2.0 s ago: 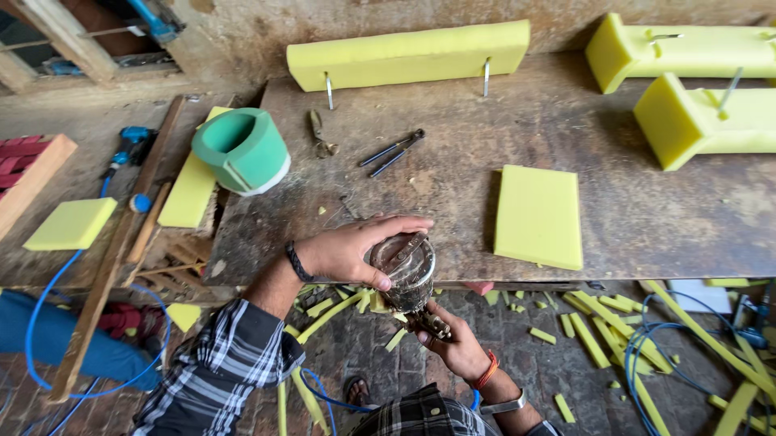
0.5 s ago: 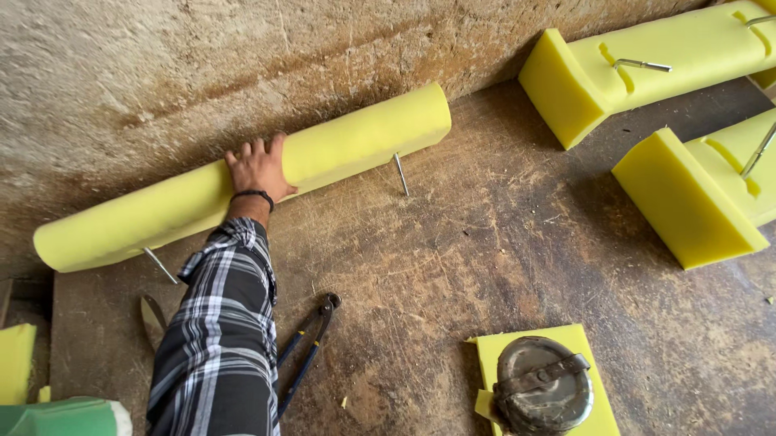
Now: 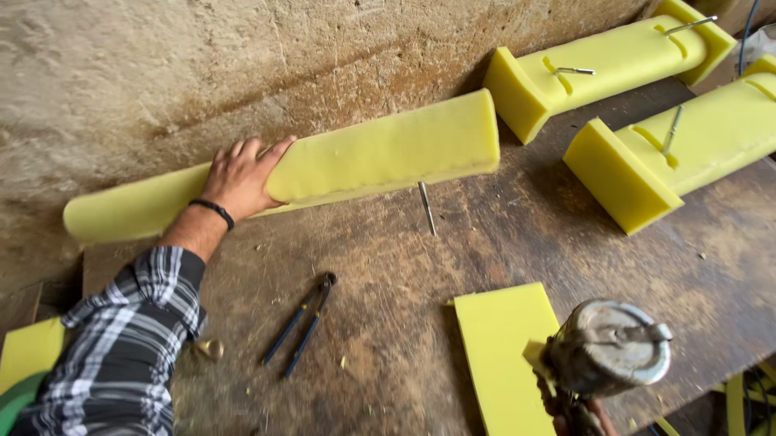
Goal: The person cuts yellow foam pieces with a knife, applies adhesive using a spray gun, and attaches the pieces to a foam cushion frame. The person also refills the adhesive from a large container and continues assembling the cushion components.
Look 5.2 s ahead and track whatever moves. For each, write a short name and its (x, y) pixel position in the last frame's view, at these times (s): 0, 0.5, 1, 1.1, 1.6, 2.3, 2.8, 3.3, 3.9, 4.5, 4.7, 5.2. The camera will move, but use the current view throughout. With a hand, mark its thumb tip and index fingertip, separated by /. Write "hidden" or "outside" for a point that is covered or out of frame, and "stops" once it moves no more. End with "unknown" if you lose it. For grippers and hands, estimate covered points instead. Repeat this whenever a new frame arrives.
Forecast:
metal adhesive spray gun: (597, 361) outside outside outside outside outside outside outside outside outside outside outside
long yellow foam-covered frame with bolts: (291, 170) (304, 426) outside outside outside outside stops
left hand: (290, 204)/(290, 139) (279, 399)/(349, 356) (354, 402)/(386, 382) (357, 415)/(391, 389) outside outside outside outside outside outside outside outside
right hand: (557, 403)/(569, 376) outside outside outside outside outside outside outside outside outside outside outside

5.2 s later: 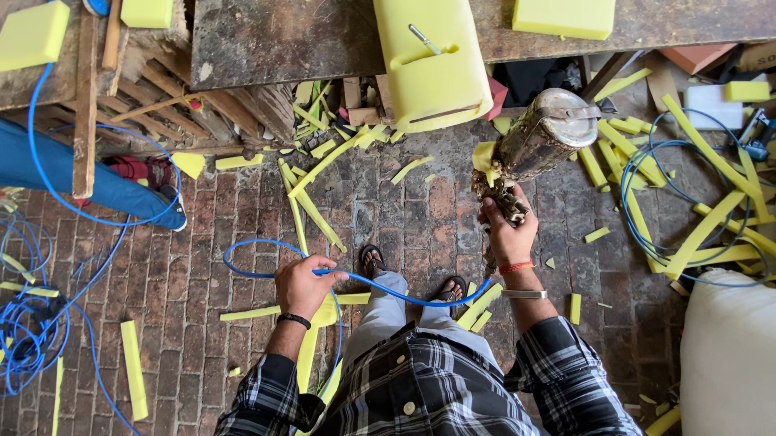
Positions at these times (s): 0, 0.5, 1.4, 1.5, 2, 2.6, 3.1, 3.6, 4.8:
metal adhesive spray gun: (533, 145) (493, 139) (488, 133) (485, 135) (526, 144) (590, 141) (547, 151) (550, 139) outside
blue air hose: (370, 282) (352, 286) (354, 283) (354, 283) (371, 282) (389, 269) (388, 278) (394, 269) (242, 132)
left hand: (347, 275)/(331, 267) (329, 281)/(314, 277) (331, 278)/(317, 274) (332, 278)/(318, 275) (344, 271)/(331, 266) (368, 261)/(354, 253) (366, 266)/(351, 256) (371, 255)/(356, 244) (200, 169)/(200, 169)
right hand: (487, 199)/(496, 185) (458, 196)/(467, 180) (453, 193)/(464, 175) (454, 194)/(464, 173) (480, 202)/(487, 192) (529, 192)/(542, 179) (500, 208)/(507, 195) (511, 201)/(527, 181) (245, 10)/outside

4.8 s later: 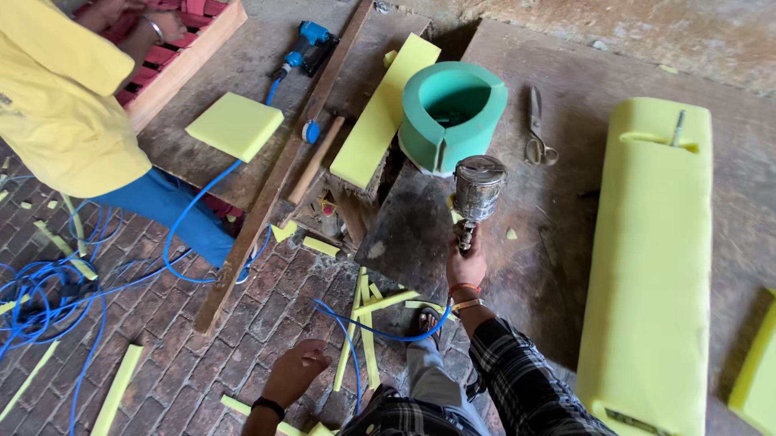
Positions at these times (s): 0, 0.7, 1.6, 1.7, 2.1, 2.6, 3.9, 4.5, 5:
metal adhesive spray gun: (475, 200) (461, 191) (468, 216) stops
long yellow foam-covered frame with bolts: (651, 266) (651, 266) (651, 266) (651, 266) (651, 266) (651, 266) (633, 317) outside outside
rectangular yellow foam piece: (759, 369) (759, 369) (759, 369) (759, 369) outside (763, 379) outside stops
blue air hose: (382, 334) (388, 323) (419, 363) stops
left hand: (326, 360)/(321, 347) (351, 330)/(346, 317) (485, 403)/(491, 390) (500, 405)/(506, 394) (554, 417)/(553, 405) outside/(552, 432) (626, 379)/(595, 348) outside outside
right hand: (452, 236)/(477, 220) (432, 229)/(474, 214) outside outside outside outside (685, 382)/(683, 373) outside outside

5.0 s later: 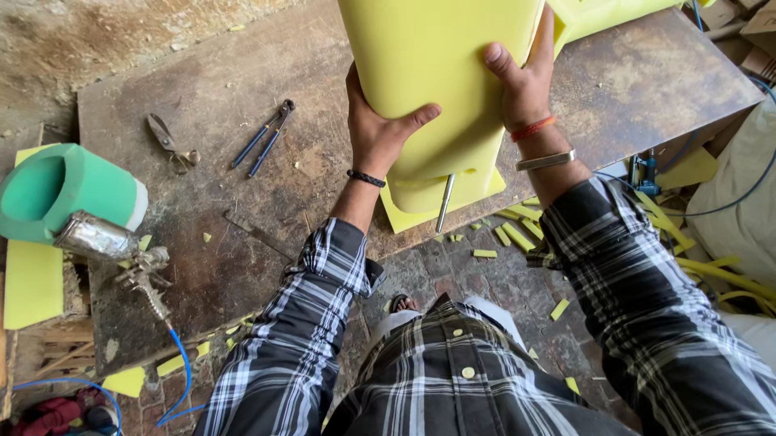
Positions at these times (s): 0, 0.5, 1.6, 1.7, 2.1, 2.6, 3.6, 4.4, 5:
long yellow foam-covered frame with bolts: (436, 79) (432, 75) (426, 81) (422, 81) (444, 77) (458, 87) (428, 116) (437, 113) (444, 111)
left hand: (434, 107)/(364, 50) (432, 126)/(367, 84) (425, 140)/(364, 100) (425, 142)/(364, 104) (439, 150)/(387, 113) (439, 161)/(405, 129) (319, 270)/(309, 270) (326, 260)/(301, 258) (320, 263)/(300, 261)
right hand: (488, 50)/outside (479, 79)/(496, 22) (467, 97)/(483, 48) (465, 101)/(480, 51) (479, 114)/(501, 64) (485, 134)/(505, 83) (475, 86)/(489, 61) (482, 104)/(498, 79) (489, 123)/(507, 95)

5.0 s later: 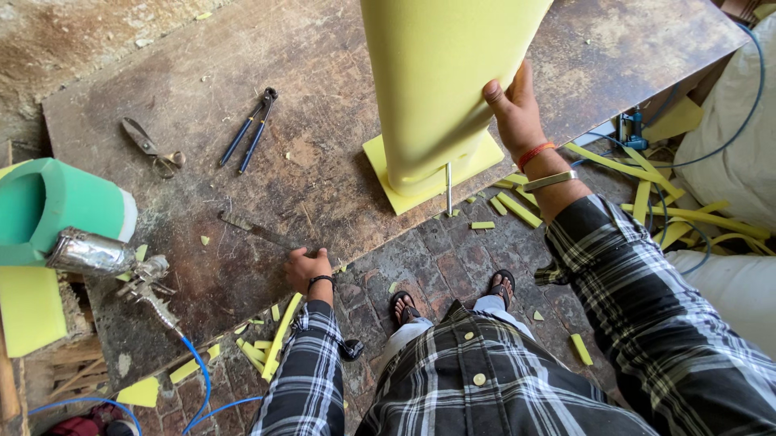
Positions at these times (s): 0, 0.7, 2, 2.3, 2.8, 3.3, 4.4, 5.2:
long yellow foam-covered frame with bolts: (443, 73) (443, 53) outside outside outside outside outside outside
rectangular yellow foam piece: (433, 170) (433, 170) (433, 170) (433, 170) (433, 170) (433, 170) (415, 166) (409, 126)
long flat knife blade: (267, 235) (362, 209) (598, 159) (577, 176) (485, 119) (480, 116) (527, 104) (434, 42)
left hand: (322, 250)/(302, 251) (368, 274)/(356, 273) (476, 186)/(493, 172) (457, 120)/(402, 123) (417, 105)/(344, 76) (414, 111)/(343, 89) (359, 95)/(328, 66) (431, 98)/(342, 127)
right hand: (486, 83)/(501, 53) (483, 84)/(499, 55) (615, 192)/(612, 196) (597, 210)/(597, 215) (478, 174)/(474, 156) (475, 161)/(468, 149) (527, 182)/(524, 160) (463, 135)/(443, 114)

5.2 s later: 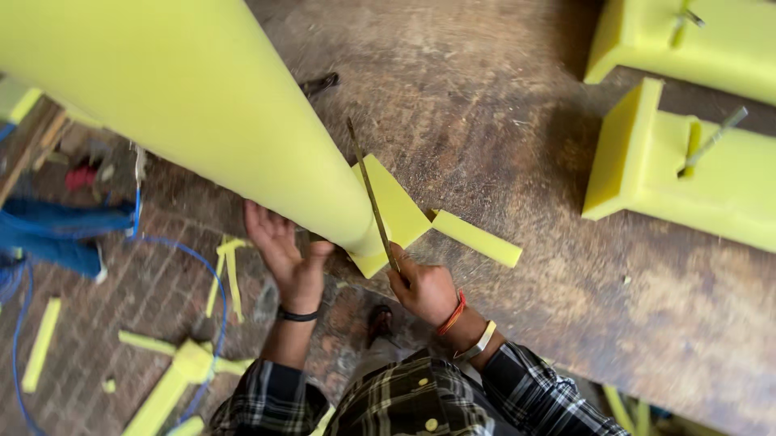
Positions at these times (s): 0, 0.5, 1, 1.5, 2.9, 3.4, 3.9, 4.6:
long yellow foam-covered frame with bolts: (212, 103) (233, 123) (254, 123) (239, 139) (216, 146) (205, 136) (178, 121) (190, 130)
rectangular yellow foam piece: (390, 216) (362, 215) stops
long flat knife blade: (372, 196) (372, 191) (364, 186) (375, 202) (483, 156) (456, 179) (383, 136) hidden
yellow foam offcut strip: (477, 237) (477, 237) (477, 237) (477, 237) (477, 237) (467, 214) (403, 144) (428, 195)
yellow foam offcut strip: hidden (378, 180) (378, 180) (379, 187) (412, 142) (412, 142) (389, 149) (408, 200)
left hand: (320, 237)/(246, 193) (326, 181)/(235, 193) (333, 175)/(241, 186) (329, 175)/(240, 189) (318, 179)/(221, 193) (317, 181)/(223, 193) (312, 184)/(224, 194) (308, 179)/(220, 193)
right hand: (392, 272)/(392, 241) (395, 229)/(389, 209) (381, 212)/(377, 199) (399, 235)/(395, 216) (488, 214)/(479, 213) (460, 226)/(483, 208) (424, 145)/(409, 128) (416, 206)/(427, 197)

